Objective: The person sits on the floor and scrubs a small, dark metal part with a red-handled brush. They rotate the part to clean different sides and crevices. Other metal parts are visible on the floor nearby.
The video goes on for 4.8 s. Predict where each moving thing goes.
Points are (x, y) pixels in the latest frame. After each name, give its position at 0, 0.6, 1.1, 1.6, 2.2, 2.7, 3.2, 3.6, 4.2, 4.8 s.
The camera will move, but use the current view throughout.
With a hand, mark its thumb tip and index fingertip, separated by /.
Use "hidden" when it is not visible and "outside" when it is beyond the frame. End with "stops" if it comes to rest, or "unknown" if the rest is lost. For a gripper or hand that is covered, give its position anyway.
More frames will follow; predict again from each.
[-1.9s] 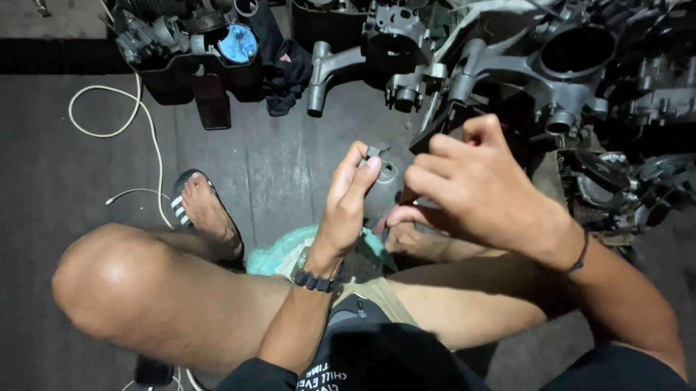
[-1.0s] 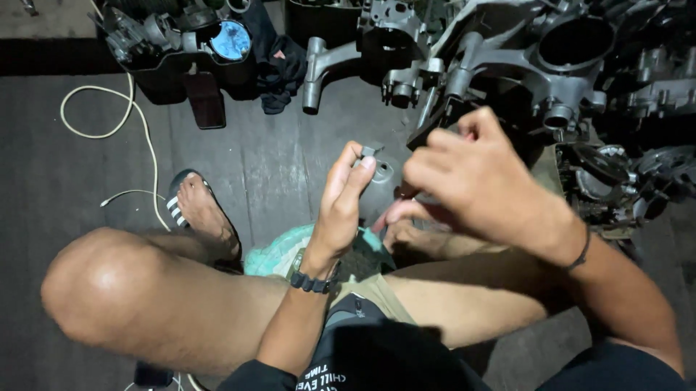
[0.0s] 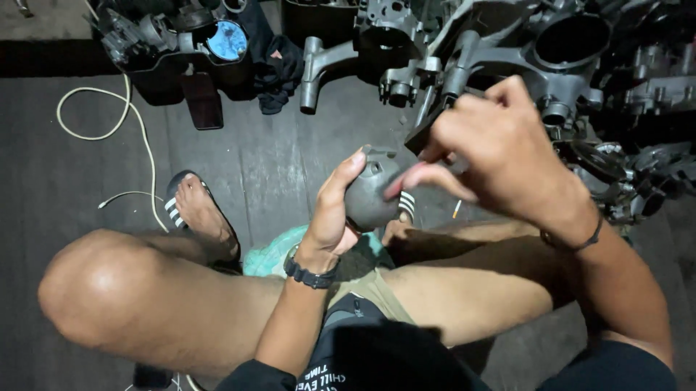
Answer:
gray rounded metal part: (376, 187) (370, 188) (368, 186) (356, 181) (355, 181) (359, 186) (362, 186) (369, 194) (374, 198) (375, 196)
red-handled brush: (431, 159) (435, 165) (410, 202) (403, 187) (404, 200) (421, 173) (428, 156) (427, 159) (429, 169) (424, 182)
left hand: (355, 160)/(382, 150) (351, 157)/(383, 159) (349, 152)/(385, 164) (334, 147)/(368, 151) (333, 149)/(367, 156) (339, 150)/(372, 153) (343, 151)/(383, 156) (350, 156)/(394, 166) (359, 165)/(401, 174) (357, 165)/(394, 175)
right hand: (401, 186)/(439, 158) (399, 189)/(443, 165) (383, 219)/(412, 191) (401, 193)/(402, 189) (408, 206)/(422, 203) (414, 185)/(430, 177) (424, 166)/(432, 161) (413, 173)/(434, 169) (419, 184)/(429, 177) (396, 199)/(435, 186)

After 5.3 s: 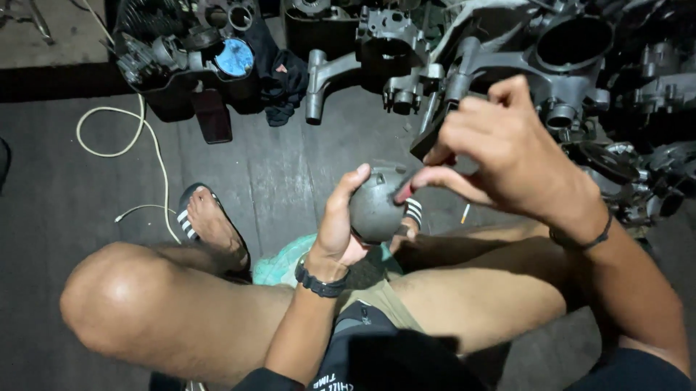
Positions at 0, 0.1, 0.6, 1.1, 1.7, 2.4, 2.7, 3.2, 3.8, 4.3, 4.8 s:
gray rounded metal part: (378, 202) (379, 203) (377, 202) (376, 201) (379, 203) (382, 205) (385, 206) (385, 210) (385, 212) stops
red-handled brush: (435, 161) (423, 194) (429, 172) (422, 183) (429, 176) (438, 155) (441, 152) (434, 173) (433, 177) (435, 193) (449, 150)
left hand: (361, 168)/(400, 178) (362, 170)/(392, 179) (361, 166)/(397, 179) (359, 168)/(404, 180) (363, 168)/(401, 191) (369, 170)/(405, 182) (369, 173)/(409, 180) (376, 177)/(408, 183) (379, 179)/(415, 182) (384, 192)/(416, 203) (377, 182)/(408, 175)
right hand: (413, 179)/(445, 163) (399, 214)/(435, 191) (406, 181)/(434, 170) (402, 191)/(440, 180) (400, 176)/(441, 180) (418, 148)/(447, 154) (423, 145)/(451, 153) (413, 170)/(424, 171) (397, 166)/(443, 178) (404, 180)/(450, 196) (426, 131)/(466, 153)

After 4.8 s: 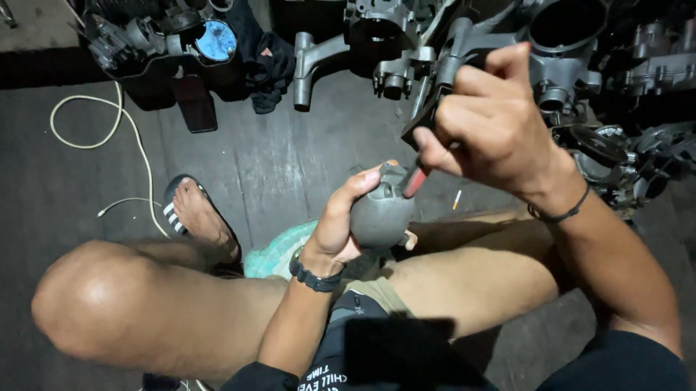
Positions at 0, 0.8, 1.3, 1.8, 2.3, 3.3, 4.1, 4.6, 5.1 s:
gray rounded metal part: (381, 209) (379, 199) (374, 197) (383, 204) (384, 202) (379, 204) (373, 200) (371, 197) (361, 191)
red-handled brush: (444, 140) (443, 176) (427, 167) (438, 136) (441, 132) (446, 148) (438, 172) (449, 146) (427, 177)
left hand: (370, 173)/(402, 165) (369, 179)/(396, 172) (355, 182)/(372, 183) (362, 197)/(380, 188) (364, 197)/(382, 187) (362, 196)/(374, 188) (355, 194)/(369, 186) (345, 182)/(366, 180) (339, 171)/(363, 166)
right hand: (420, 120)/(461, 143) (401, 168)/(446, 187) (386, 160)/(420, 181) (407, 131)/(435, 143) (406, 127)/(434, 139) (414, 143)/(435, 158) (399, 166)/(428, 189) (414, 135)/(442, 158) (387, 169)/(411, 189)

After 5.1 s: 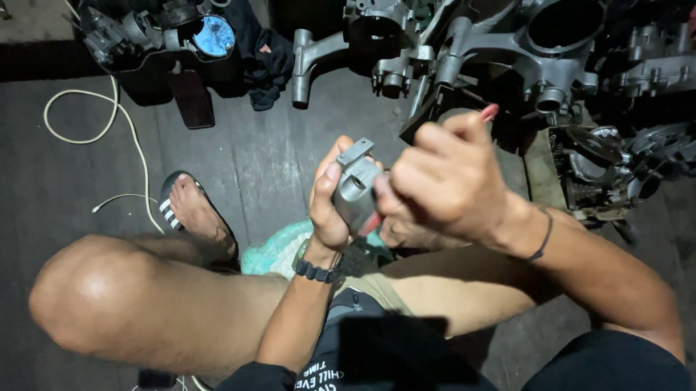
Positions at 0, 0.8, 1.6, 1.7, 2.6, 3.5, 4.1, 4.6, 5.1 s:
gray rounded metal part: (357, 188) (363, 189) (367, 188) (359, 181) (355, 179) (334, 170) stops
red-handled brush: (423, 174) (450, 132) (440, 139) (417, 172) (428, 150) (417, 156) (402, 171) (390, 180) (413, 165)
left hand: (334, 168)/(359, 163) (331, 163)/(364, 149) (337, 154)/(389, 167) (337, 152)/(364, 156) (325, 147)/(361, 157) (297, 145)/(337, 147) (302, 144)/(343, 149) (296, 145)/(339, 149) (298, 147)/(337, 148)
right hand: (383, 165)/(407, 186) (414, 116)/(449, 144) (405, 128)/(429, 154) (373, 169)/(397, 182) (380, 147)/(412, 162) (406, 160)/(416, 152) (384, 182)/(410, 170) (377, 192)/(390, 183) (394, 176)/(418, 166)

